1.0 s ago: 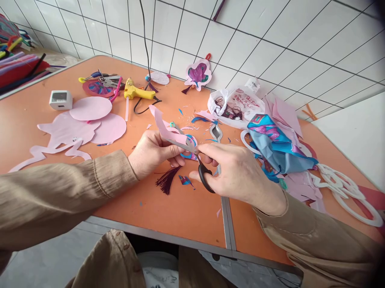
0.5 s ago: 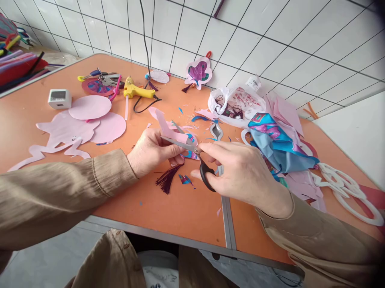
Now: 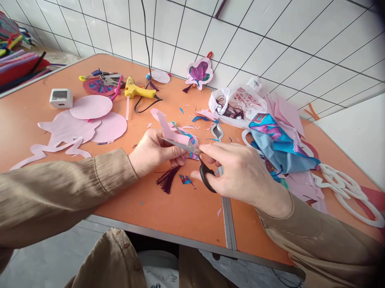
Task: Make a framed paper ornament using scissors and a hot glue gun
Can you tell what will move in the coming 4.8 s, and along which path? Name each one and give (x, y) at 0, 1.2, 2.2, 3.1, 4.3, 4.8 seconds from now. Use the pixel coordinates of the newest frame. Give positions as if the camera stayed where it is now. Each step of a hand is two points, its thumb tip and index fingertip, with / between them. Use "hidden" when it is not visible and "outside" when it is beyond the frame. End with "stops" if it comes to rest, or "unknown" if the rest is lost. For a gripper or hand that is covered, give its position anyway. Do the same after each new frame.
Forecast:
left hand: (200, 152)/(190, 152) (198, 149)/(189, 151) (196, 147)/(189, 152) (194, 148)/(190, 153) (195, 142)/(183, 144) (195, 146)/(184, 148)
right hand: (199, 166)/(205, 163) (202, 164)/(201, 157) (201, 164)/(199, 157) (202, 163)/(197, 157) (203, 162)/(202, 156) (203, 165)/(202, 158)

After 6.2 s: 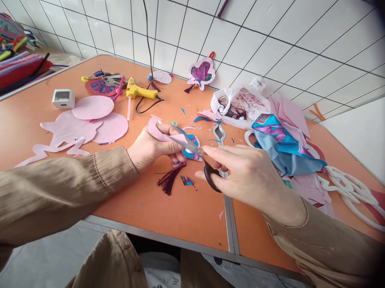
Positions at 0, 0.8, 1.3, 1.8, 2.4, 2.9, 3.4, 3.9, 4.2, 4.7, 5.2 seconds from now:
black-handled scissors: (201, 154) (201, 154) (201, 153) (201, 153) (200, 155) (200, 155) (200, 154) (199, 154) (200, 154) (200, 154) (226, 128)
pink paper cut-out frame: (168, 135) (167, 136) (167, 136) (168, 136) (169, 137) (168, 139) (167, 138) (167, 138) (166, 138) (168, 138) (172, 142)
left hand: (195, 145)/(184, 148) (194, 145)/(187, 149) (194, 146)/(188, 150) (195, 145)/(188, 150) (195, 146)/(186, 150) (197, 149)/(188, 153) (196, 149)/(189, 152) (196, 148)/(190, 153) (196, 147)/(192, 153) (196, 148)/(193, 153) (199, 152)/(193, 157)
right hand: (204, 164)/(204, 160) (205, 162)/(203, 156) (205, 162)/(204, 159) (206, 162)/(205, 161) (205, 167)/(204, 161) (205, 164)/(202, 161) (207, 163)/(203, 162) (206, 164)/(202, 162) (207, 164)/(201, 161) (203, 167)/(208, 168) (205, 154)/(201, 129)

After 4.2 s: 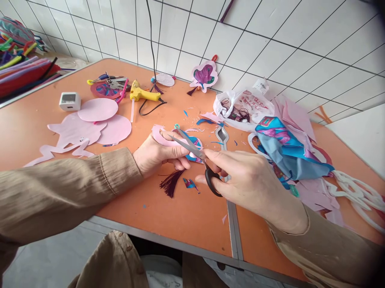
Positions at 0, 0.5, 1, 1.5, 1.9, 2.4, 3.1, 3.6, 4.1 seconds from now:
black-handled scissors: (203, 157) (203, 157) (230, 132) (208, 144) (208, 145) (217, 142) (217, 136) (231, 163) (215, 163)
pink paper cut-out frame: (170, 141) (172, 140) (176, 145) (177, 151) (177, 152) (178, 151) (184, 147) (183, 141) (184, 143)
left hand: (200, 150)/(195, 156) (200, 150)/(196, 155) (202, 155)/(196, 159) (206, 169)/(197, 167) (206, 168)/(197, 168) (206, 170)/(197, 168) (209, 165)/(195, 163) (198, 152)/(190, 157) (197, 157)/(191, 160)
right hand: (210, 167)/(204, 164) (206, 170)/(211, 171) (208, 157)/(204, 132) (201, 159)/(190, 126) (200, 161)/(194, 124) (203, 157)/(194, 129) (194, 156)/(189, 136) (232, 185)/(220, 175) (212, 186)/(203, 173)

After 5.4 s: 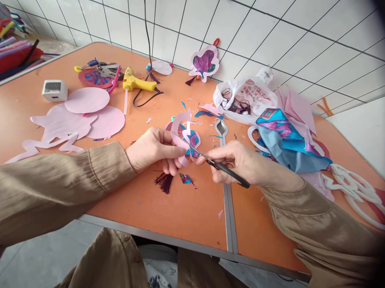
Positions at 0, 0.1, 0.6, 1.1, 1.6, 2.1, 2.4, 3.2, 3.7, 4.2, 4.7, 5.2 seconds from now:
black-handled scissors: (208, 158) (208, 158) (208, 158) (208, 158) (208, 159) (207, 159) (208, 159) (208, 159) (207, 159) (209, 160) (235, 142) (207, 120)
pink paper cut-out frame: (179, 139) (179, 139) (179, 139) (179, 139) (178, 139) (178, 139) (178, 139) (178, 140) (178, 139) (178, 139) (181, 140) (171, 148)
left hand: (194, 156)/(188, 158) (194, 156)/(188, 158) (194, 156)/(187, 157) (193, 156)/(187, 159) (193, 155)/(187, 159) (192, 154)/(187, 158) (192, 154)/(188, 159) (192, 154)/(188, 158) (194, 155)/(188, 158) (195, 157)/(187, 158) (189, 153)/(187, 155) (162, 154)/(166, 160)
right hand: (205, 182)/(194, 167) (204, 181)/(194, 167) (207, 181)/(196, 169) (205, 181)/(194, 168) (207, 185)/(197, 170) (204, 182)/(195, 169) (207, 185)/(198, 171) (204, 182)/(197, 170) (209, 183)/(198, 170) (209, 185)/(199, 171) (234, 160)/(219, 152) (200, 132)/(193, 125)

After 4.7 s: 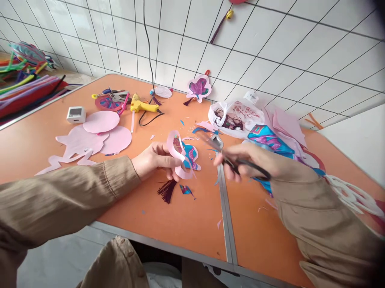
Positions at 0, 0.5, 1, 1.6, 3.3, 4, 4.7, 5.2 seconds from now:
black-handled scissors: (226, 156) (200, 139) (220, 121) (210, 130) (221, 126) (222, 129) (217, 130) (217, 130)
pink paper cut-out frame: (180, 155) (172, 161) (181, 143) (176, 169) (190, 159) (191, 159) stops
left hand: (186, 165)/(185, 168) (165, 167)/(168, 171) (171, 154)/(174, 155) (178, 140)/(178, 150) (181, 139)/(172, 152) (181, 144)/(171, 155) (166, 119)/(178, 157) (169, 120)/(180, 156)
right hand: (224, 171)/(214, 165) (194, 148)/(190, 142) (197, 143)/(201, 129) (196, 155)/(195, 140) (206, 141)/(203, 133) (208, 150)/(207, 138) (208, 151)/(203, 139) (208, 147)/(204, 136)

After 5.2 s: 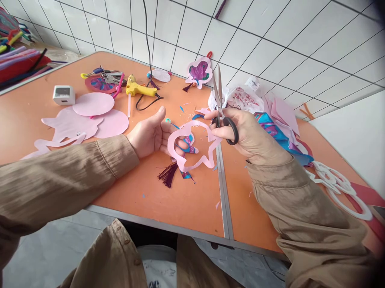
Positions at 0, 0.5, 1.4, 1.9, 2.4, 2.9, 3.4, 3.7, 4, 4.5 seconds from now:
black-handled scissors: (220, 113) (224, 108) (221, 111) (220, 111) (213, 114) (204, 122) (210, 118) (228, 101) (234, 102) (213, 112)
pink paper cut-out frame: (194, 146) (197, 138) (194, 137) (194, 134) (189, 134) (187, 145) (195, 145) (194, 131) (193, 122) (198, 126)
left hand: (171, 100)/(182, 139) (181, 121)/(186, 138) (180, 126)/(180, 136) (181, 124)/(181, 135) (178, 114)/(183, 132) (182, 109)/(184, 132) (206, 124)/(193, 134) (203, 106)/(191, 121) (194, 102)/(189, 116) (203, 102)/(196, 122)
right hand: (210, 132)/(206, 119) (214, 127)/(211, 117) (207, 120)/(206, 119) (210, 123)/(207, 115) (205, 134)/(201, 121) (202, 142)/(197, 131) (209, 139)/(197, 121) (214, 117)/(214, 107) (215, 121)/(217, 107) (198, 128)/(200, 114)

